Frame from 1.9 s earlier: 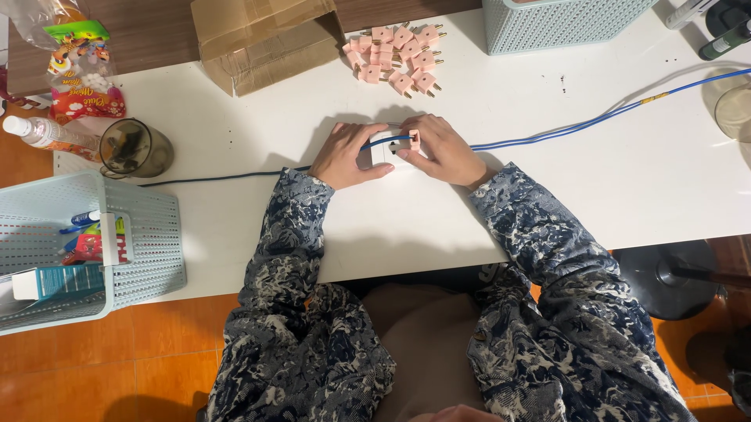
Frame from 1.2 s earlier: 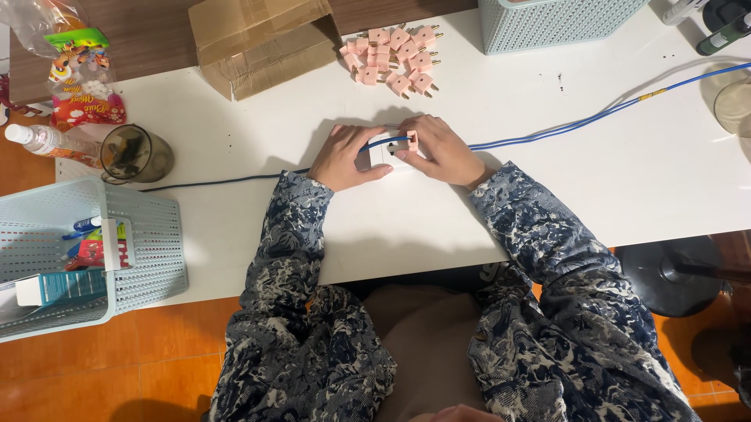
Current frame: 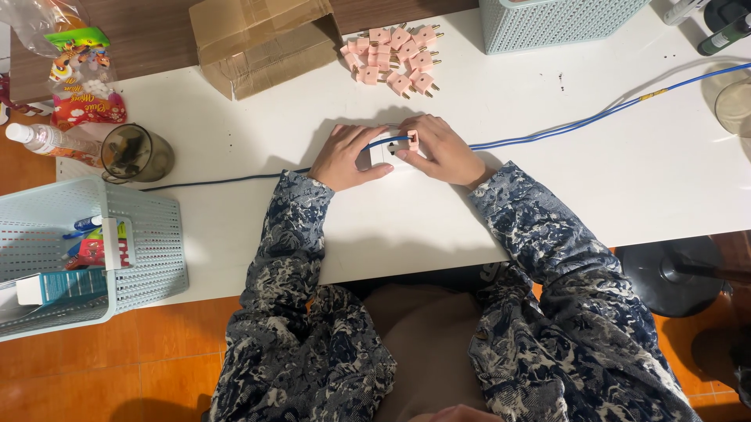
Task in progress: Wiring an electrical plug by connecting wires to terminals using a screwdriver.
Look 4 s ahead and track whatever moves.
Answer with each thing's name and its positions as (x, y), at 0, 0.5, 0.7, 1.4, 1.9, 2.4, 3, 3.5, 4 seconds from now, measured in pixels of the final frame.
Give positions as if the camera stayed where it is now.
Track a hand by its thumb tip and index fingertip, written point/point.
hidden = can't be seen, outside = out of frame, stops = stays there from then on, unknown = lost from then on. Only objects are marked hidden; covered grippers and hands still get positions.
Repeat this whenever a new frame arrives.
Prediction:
white socket box: (397, 150) (396, 150) (398, 151) (401, 154) (403, 156) (404, 154) (470, 81) (463, 82) (481, 91)
pink plug with dark blue cable: (413, 140) (413, 140) (413, 137) (418, 139) (421, 147) (387, 121) (370, 112) (371, 107) (368, 104)
small clear-handled screwdriver: hidden hidden hidden (386, 123) (386, 123) (386, 123) (386, 123) (386, 123) (409, 103)
left hand: (391, 170)/(390, 127) (391, 171)/(389, 128) (390, 171)/(388, 127) (394, 172)/(386, 133) (393, 159)/(388, 152) (353, 136)/(356, 126) (337, 127)/(339, 124) (336, 121)/(336, 120) (332, 118)/(335, 119)
right hand: (398, 153)/(401, 137) (399, 153)/(400, 135) (402, 149)/(401, 129) (406, 150)/(409, 134) (407, 158)/(408, 134) (401, 175)/(399, 130) (458, 100)/(479, 61) (444, 112)/(456, 62) (439, 102)/(438, 98)

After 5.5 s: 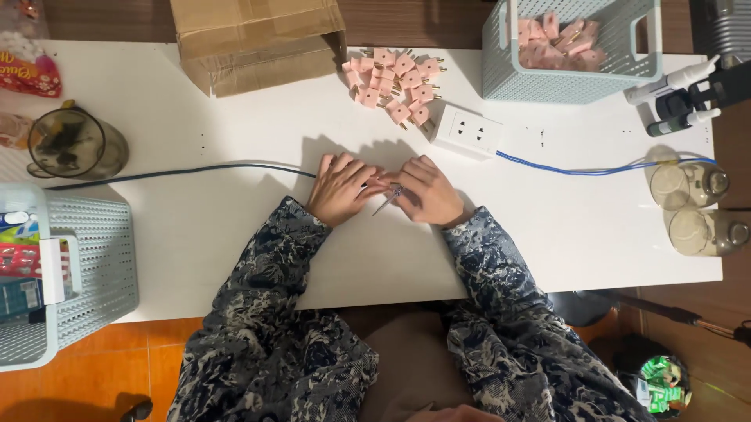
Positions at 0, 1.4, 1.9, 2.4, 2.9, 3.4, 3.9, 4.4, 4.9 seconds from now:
pink plug with dark blue cable: (380, 183) (396, 181) (396, 175) (390, 171) (387, 173) (389, 176) stops
small clear-handled screwdriver: (390, 197) (405, 142) (432, 177) (450, 204) (456, 209) (448, 208) (447, 214) stops
left hand: (387, 193)/(375, 174) (402, 194)/(396, 173) (402, 188)/(398, 169) (396, 183)/(389, 163) (395, 185)/(388, 163) (396, 191)/(388, 170) stops
right hand: (389, 194)/(384, 183) (438, 152)/(442, 152) (436, 147)/(437, 144) (415, 151)/(419, 142) (423, 153)/(442, 125) (421, 153)/(441, 125) (418, 158)/(437, 132) (425, 157)/(439, 130) (418, 158)/(440, 132)

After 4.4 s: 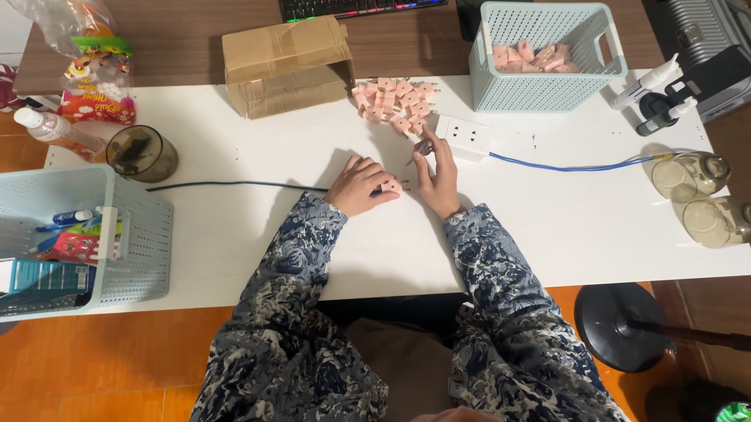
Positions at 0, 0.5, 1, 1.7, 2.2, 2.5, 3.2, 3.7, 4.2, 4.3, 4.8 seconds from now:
small clear-handled screwdriver: (421, 150) (421, 151) (422, 152) (408, 156) (405, 159) (400, 159) (400, 164) stops
right hand: (418, 152)/(427, 126) (412, 154)/(427, 128) (413, 155)/(429, 129) (400, 161)/(412, 142) (395, 164)/(403, 143) (394, 161)/(394, 140) (396, 165)/(395, 149) stops

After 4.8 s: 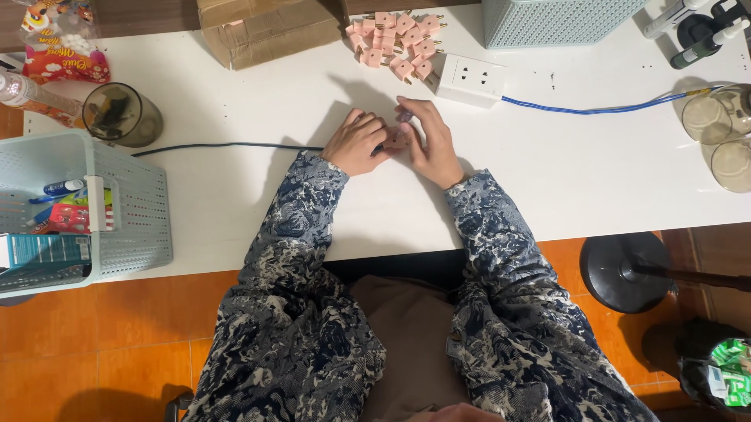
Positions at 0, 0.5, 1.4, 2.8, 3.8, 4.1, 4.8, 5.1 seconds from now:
right hand: (403, 123)/(398, 98) (396, 127)/(395, 104) (395, 128)/(395, 104) (403, 124)/(398, 100) (398, 127)/(396, 100) (400, 126)/(397, 99) (395, 128)/(394, 104) (414, 117)/(414, 89)

